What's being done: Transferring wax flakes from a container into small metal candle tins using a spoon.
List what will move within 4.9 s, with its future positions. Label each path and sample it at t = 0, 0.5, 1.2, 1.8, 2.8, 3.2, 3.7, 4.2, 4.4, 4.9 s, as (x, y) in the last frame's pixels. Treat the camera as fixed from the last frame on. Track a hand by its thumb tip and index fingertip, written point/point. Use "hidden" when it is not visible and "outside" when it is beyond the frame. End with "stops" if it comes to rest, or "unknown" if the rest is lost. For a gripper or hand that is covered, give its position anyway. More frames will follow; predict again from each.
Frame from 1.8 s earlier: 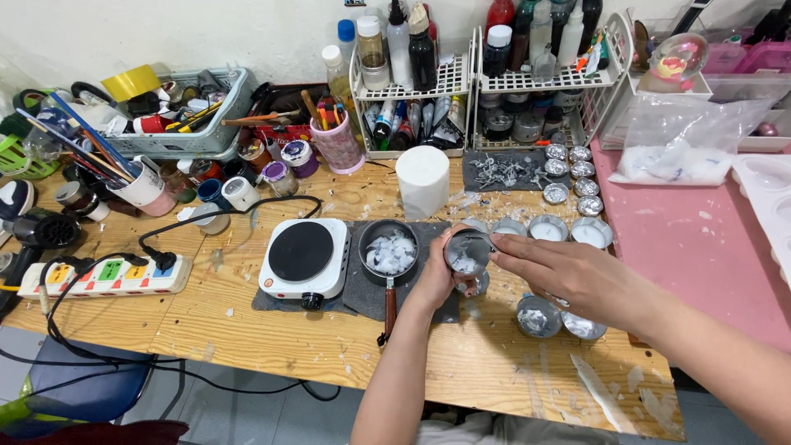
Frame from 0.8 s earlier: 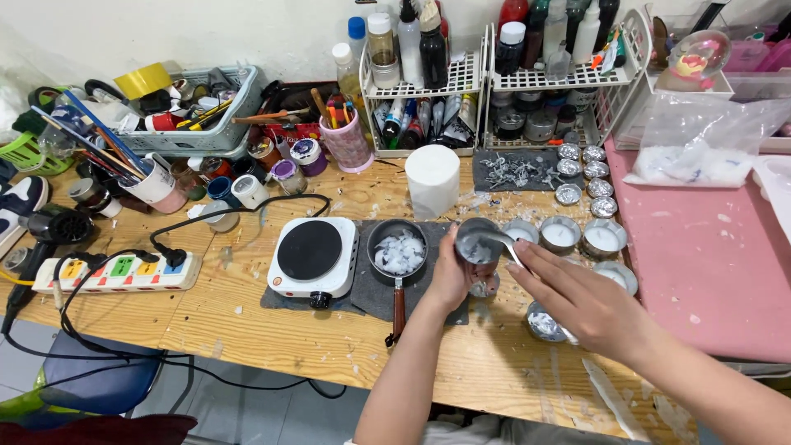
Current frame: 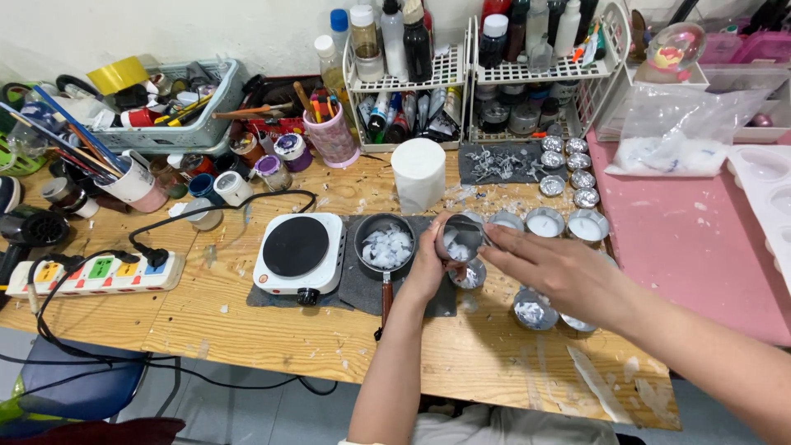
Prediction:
small metal candle tin: (461, 240) (470, 253) (472, 255) (462, 225) (463, 252) (464, 257) (467, 247) (466, 248) (464, 246) (454, 238)
metal spoon: (489, 237) (507, 255) (521, 234) (510, 237) (508, 232) (507, 233) (516, 231) (523, 228) (520, 229) (511, 217)
left hand: (432, 221)/(465, 225) (445, 226)/(476, 233) (454, 230)/(483, 239) (451, 226)/(445, 205) (447, 228)/(469, 237) (451, 229)/(474, 242) (448, 226)/(468, 230) (466, 250)/(469, 230) (462, 251)/(465, 226) (421, 229)/(466, 234)
right hand: (535, 269)/(485, 246) (540, 279)/(486, 250) (530, 244)/(505, 239) (515, 245)/(500, 219) (512, 238)/(493, 228) (509, 235)/(492, 233) (519, 228)/(505, 232) (528, 217)/(513, 229) (526, 218)/(510, 238) (529, 204)/(512, 217)

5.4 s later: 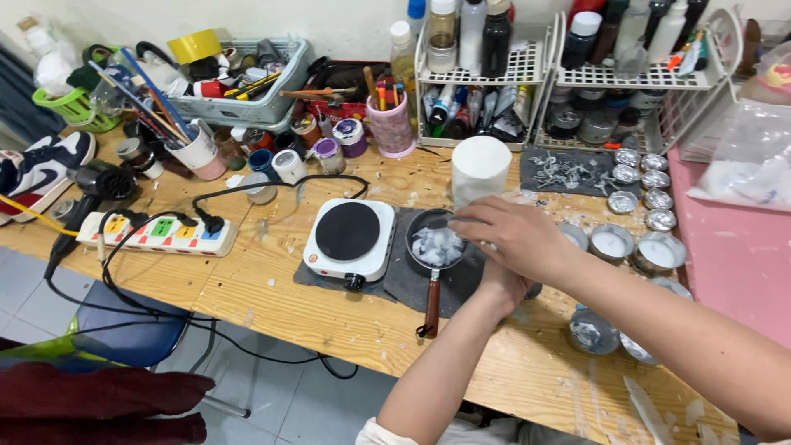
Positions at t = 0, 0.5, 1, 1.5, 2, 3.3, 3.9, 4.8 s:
small metal candle tin: (512, 237) (511, 237) (541, 258) (540, 249) (534, 260) (542, 238) (534, 241) (521, 239)
metal spoon: (575, 205) (565, 187) (643, 192) (626, 201) (631, 226) (606, 273) (590, 271) (568, 272)
left hand: (506, 228)/(530, 229) (485, 220)/(530, 244) (513, 242)/(550, 239) (522, 253)/(533, 224) (503, 231)/(555, 266) (544, 249)/(529, 217) (517, 248)/(523, 221) (497, 253)/(502, 218)
right hand: (475, 240)/(457, 227) (569, 191)/(559, 183) (692, 229)/(674, 227) (659, 240)/(637, 235) (623, 264)/(616, 257) (598, 271)/(606, 264) (585, 269)/(592, 265) (577, 280)/(564, 283)

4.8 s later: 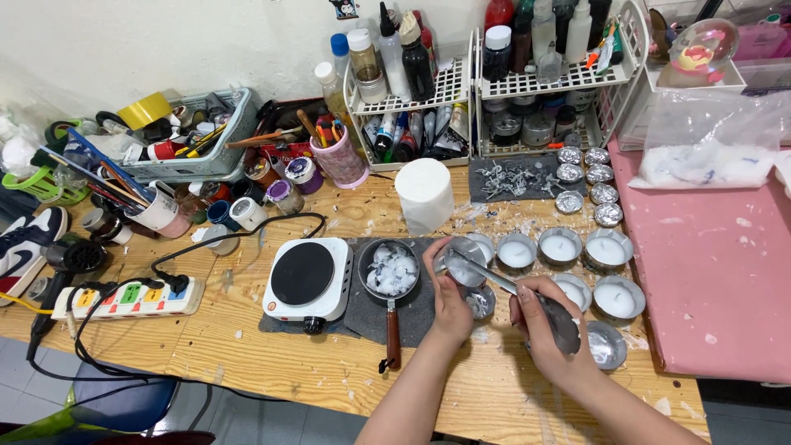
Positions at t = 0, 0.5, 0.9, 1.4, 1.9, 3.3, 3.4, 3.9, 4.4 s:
metal spoon: (513, 288) (517, 285) (518, 282) (520, 283) (519, 283) (528, 277) (527, 274) (525, 273) (519, 282)
left hand: (438, 280)/(447, 240) (427, 259)/(455, 242) (429, 251)/(468, 250) (436, 247)/(472, 279) (441, 244)/(463, 284) (448, 243)/(476, 287) (447, 243)/(490, 268) (443, 270)/(445, 236) (434, 242)/(474, 251)
right hand: (520, 295)/(511, 299) (524, 287)/(509, 284) (524, 282)/(507, 283) (521, 283)/(507, 282) (522, 283)/(508, 280) (524, 277)/(514, 286) (523, 274)/(512, 282) (528, 275)/(514, 274) (521, 285)/(509, 272)

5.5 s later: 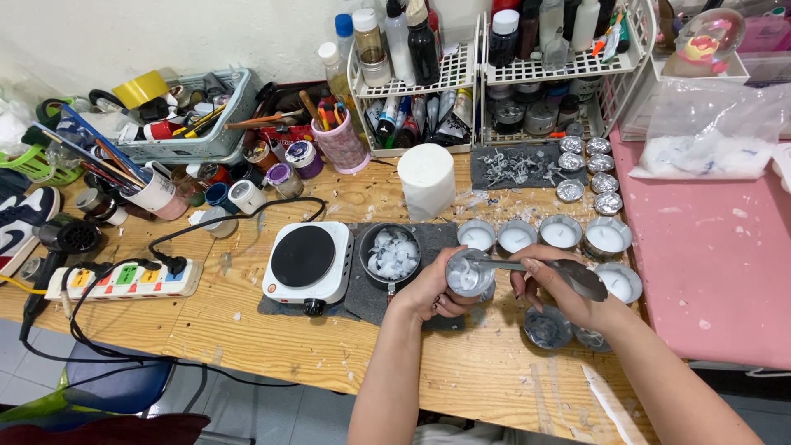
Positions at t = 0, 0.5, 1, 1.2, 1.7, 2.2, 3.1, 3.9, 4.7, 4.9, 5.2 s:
small metal candle tin: (470, 274) (470, 278) (473, 250) (475, 242) (467, 258) (467, 265) (466, 296) (466, 315) (465, 335) (470, 319) (476, 286)
metal spoon: (534, 267) (538, 269) (526, 262) (525, 257) (530, 267) (529, 268) (530, 283) (531, 286) (534, 298) (544, 287) (559, 264)
left hand: (464, 243)/(454, 286) (477, 269)/(477, 285) (442, 237)/(473, 228) (438, 237)/(461, 215) (438, 232)/(470, 239) (449, 238)/(477, 246) (465, 263)/(476, 299) (474, 285)/(484, 304) (487, 319)/(497, 329) (483, 290)/(487, 313) (468, 252)/(493, 268)
right hand: (530, 262)/(508, 270) (527, 264)/(510, 278) (522, 264)/(512, 260) (522, 261)/(517, 249) (522, 268)/(513, 258) (521, 267)/(509, 259) (518, 284)/(505, 279) (512, 292)/(502, 289) (513, 306)/(501, 308) (519, 299)/(507, 299) (544, 269)/(533, 266)

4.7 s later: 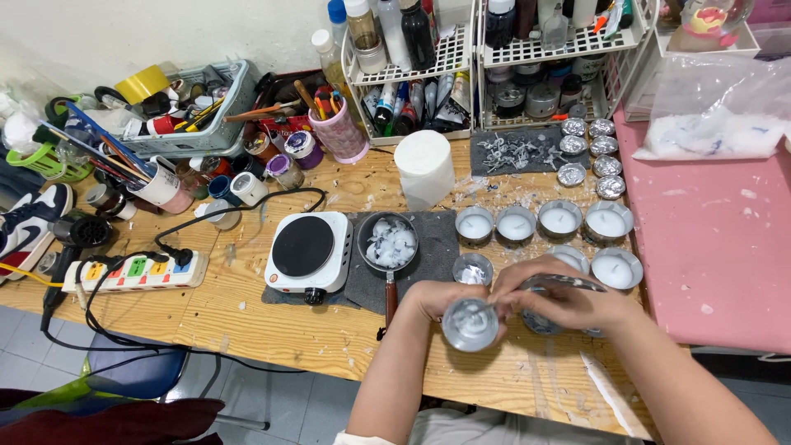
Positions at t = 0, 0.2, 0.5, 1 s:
small metal candle tin: (470, 324) (475, 307) (481, 274) (478, 237)
metal spoon: (538, 287) (548, 275) (565, 251) (585, 239)
left hand: (493, 307)/(503, 318) (489, 278)/(493, 302) (472, 240)/(498, 256) (474, 237)/(475, 219)
right hand: (516, 294)/(504, 296) (523, 288)/(510, 288) (549, 257)/(538, 254) (565, 240)/(556, 238)

